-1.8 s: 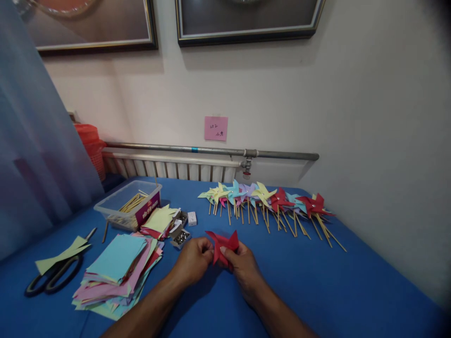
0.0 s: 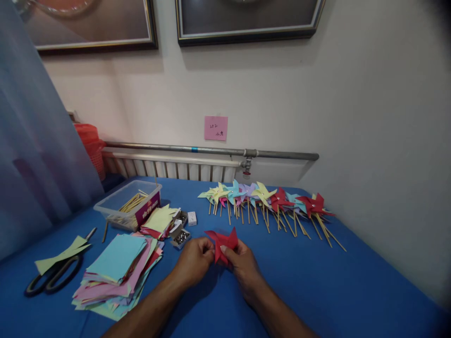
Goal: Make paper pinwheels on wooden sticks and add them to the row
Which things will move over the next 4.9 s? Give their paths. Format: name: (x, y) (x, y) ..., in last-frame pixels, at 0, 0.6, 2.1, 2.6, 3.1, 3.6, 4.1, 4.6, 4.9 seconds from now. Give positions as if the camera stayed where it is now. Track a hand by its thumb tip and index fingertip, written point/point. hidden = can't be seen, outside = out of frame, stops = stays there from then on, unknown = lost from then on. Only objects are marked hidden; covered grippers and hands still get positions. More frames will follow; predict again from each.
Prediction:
red paper pinwheel: (223, 247) (223, 247) (226, 240) (220, 226) (218, 221) stops
metal thumbtack: hidden hidden (226, 240) (220, 226) (218, 221) stops
wooden stick: hidden hidden (213, 251) (211, 240) (209, 245) (214, 242) (214, 245) stops
left hand: (209, 253)/(212, 256) (211, 253)/(212, 257) (212, 254)/(211, 259) (212, 243)/(207, 248) (217, 239)/(210, 246) (221, 241)/(214, 245) (208, 235)/(208, 238) (206, 233)/(206, 241) (203, 230)/(202, 238)
right hand: (218, 244)/(219, 240) (218, 244)/(220, 241) (230, 234)/(230, 238) (232, 231)/(229, 241) (218, 241)/(220, 248) (211, 254)/(214, 261) stops

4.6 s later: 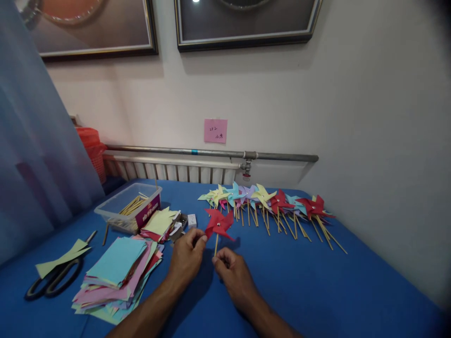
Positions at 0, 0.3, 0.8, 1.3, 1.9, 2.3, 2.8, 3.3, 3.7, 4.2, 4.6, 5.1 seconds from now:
red paper pinwheel: (218, 224) (219, 224) (220, 224) (219, 224) (218, 224) (215, 225) (215, 225) (224, 231) (218, 226) (226, 243) stops
metal thumbtack: (218, 224) (219, 224) (220, 224) (219, 224) (218, 224) (215, 225) (215, 225) (224, 230) (218, 226) (227, 244) stops
wooden stick: (216, 248) (216, 248) (217, 247) (217, 246) (216, 247) (214, 248) (213, 249) (218, 247) (211, 242) (216, 255) (217, 253) (211, 257)
left hand: (206, 236)/(205, 244) (203, 233)/(202, 241) (207, 236)/(210, 240) (208, 238)/(212, 233) (197, 229)/(198, 227) (196, 223)/(197, 222) (208, 233)/(206, 231) (222, 249)/(217, 252) (215, 246)/(209, 248) (218, 260)/(214, 261) (222, 255)/(213, 258) (215, 240)/(208, 247)
right hand: (212, 257)/(216, 265) (213, 257)/(216, 265) (213, 256)/(217, 264) (212, 255)/(217, 264) (213, 256)/(216, 265) (213, 259)/(216, 267) (210, 259)/(215, 267) (206, 256)/(212, 266) (236, 232)/(227, 239) (229, 237)/(231, 242) stops

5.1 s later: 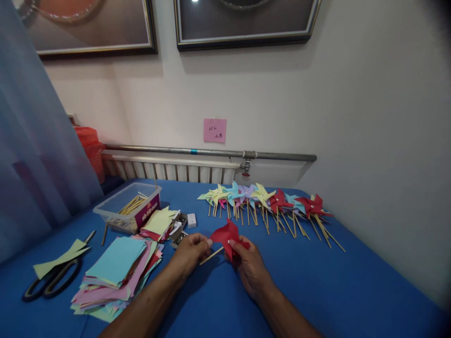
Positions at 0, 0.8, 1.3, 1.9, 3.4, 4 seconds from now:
red paper pinwheel: (228, 240) (227, 240) (228, 240) (228, 241) (214, 253) (216, 256)
metal thumbtack: (229, 242) hidden hidden hidden (211, 252) (213, 256)
wooden stick: (211, 256) (216, 248) (215, 250) (211, 256) hidden hidden
left hand: (216, 239)/(208, 246) (212, 246)/(209, 254) (209, 249)/(210, 258) (200, 253)/(200, 261) (214, 251)/(211, 247) (215, 255)/(212, 249)
right hand: (227, 237)/(231, 242) (227, 237)/(231, 243) (226, 239)/(230, 242) (226, 238)/(229, 240) (219, 245)/(216, 253) (217, 247)/(219, 258)

